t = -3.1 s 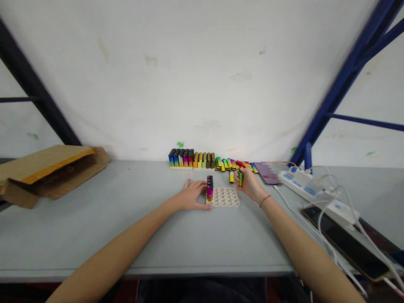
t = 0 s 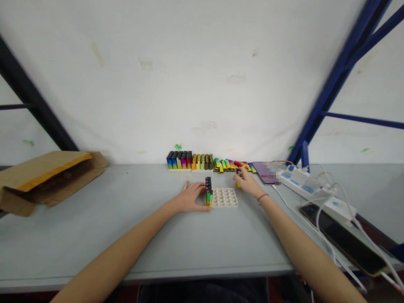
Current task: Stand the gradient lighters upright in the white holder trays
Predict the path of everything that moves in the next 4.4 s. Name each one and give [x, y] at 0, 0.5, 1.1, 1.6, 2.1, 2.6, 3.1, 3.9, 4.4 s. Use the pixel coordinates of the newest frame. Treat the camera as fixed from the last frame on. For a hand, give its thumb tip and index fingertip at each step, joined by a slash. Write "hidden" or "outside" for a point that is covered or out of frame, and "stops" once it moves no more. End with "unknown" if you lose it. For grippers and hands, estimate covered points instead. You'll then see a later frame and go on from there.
dark gold gradient lighter: [239, 178] [239, 176] [238, 180] [236, 180] [236, 179] [234, 178] [218, 187] [212, 182] [212, 182]
right hand: [234, 177]/[235, 175] [239, 163]/[236, 173] [236, 173]/[237, 179] [233, 173]/[236, 180] [233, 172]/[234, 177] [228, 173]/[232, 173] [215, 187]/[212, 181] [236, 167]/[237, 162] [236, 172]/[238, 165]

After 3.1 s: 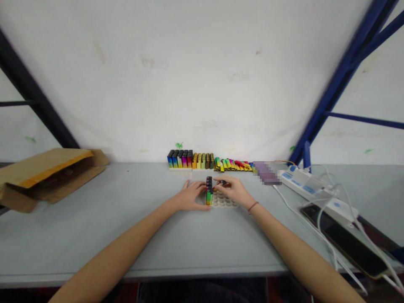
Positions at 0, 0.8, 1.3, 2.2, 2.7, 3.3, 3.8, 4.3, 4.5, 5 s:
red-yellow gradient lighter: hidden hidden hidden hidden hidden [237, 179] [238, 179] [241, 179] [241, 179] [226, 179]
right hand: [216, 186]/[213, 181] [237, 166]/[238, 161] [237, 171]/[239, 165] [228, 181]/[223, 173] unknown

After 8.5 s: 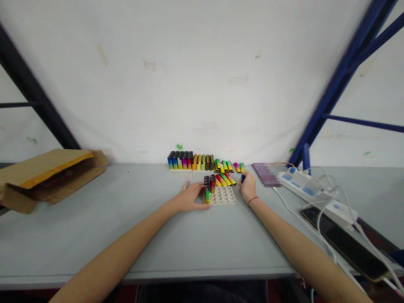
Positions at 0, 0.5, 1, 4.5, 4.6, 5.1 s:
blue-yellow gradient lighter: hidden [224, 186] [214, 186] [214, 187] [214, 187] hidden
pink-red gradient lighter: [231, 179] hidden hidden [232, 182] [229, 185] [215, 191]

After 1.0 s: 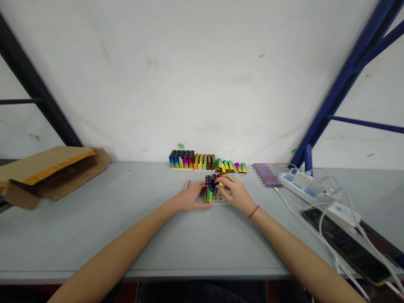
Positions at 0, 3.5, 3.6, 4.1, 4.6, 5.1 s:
pink-red gradient lighter: hidden [233, 182] [230, 184] [216, 191] stops
green-yellow gradient lighter: [226, 177] [226, 177] [226, 177] [226, 177] [235, 178] [241, 178]
right hand: [219, 186]/[214, 182] [234, 172]/[232, 176] [228, 175]/[227, 178] [216, 190]/[213, 186] [221, 181]/[215, 182] [241, 177]/[238, 177]

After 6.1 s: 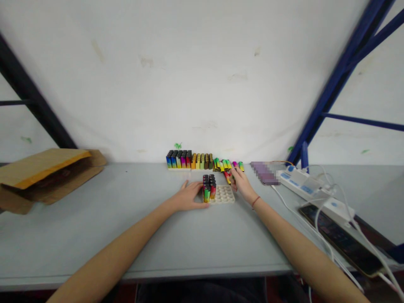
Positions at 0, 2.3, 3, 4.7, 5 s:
green-yellow gradient lighter: [233, 174] hidden [213, 194] stops

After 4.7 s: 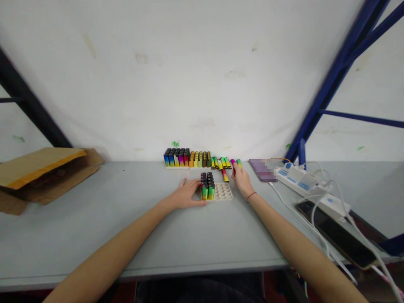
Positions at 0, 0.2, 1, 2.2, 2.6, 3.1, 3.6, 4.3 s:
red-yellow gradient lighter: [234, 171] [237, 175] [237, 176] [229, 171] [216, 180] stops
right hand: [235, 164]/[232, 174] [238, 162]/[234, 173] [239, 165]/[235, 175] [226, 169]/[226, 171] [217, 177]/[215, 174] [225, 175]/[221, 174] [233, 178]/[230, 176] [228, 169]/[226, 170]

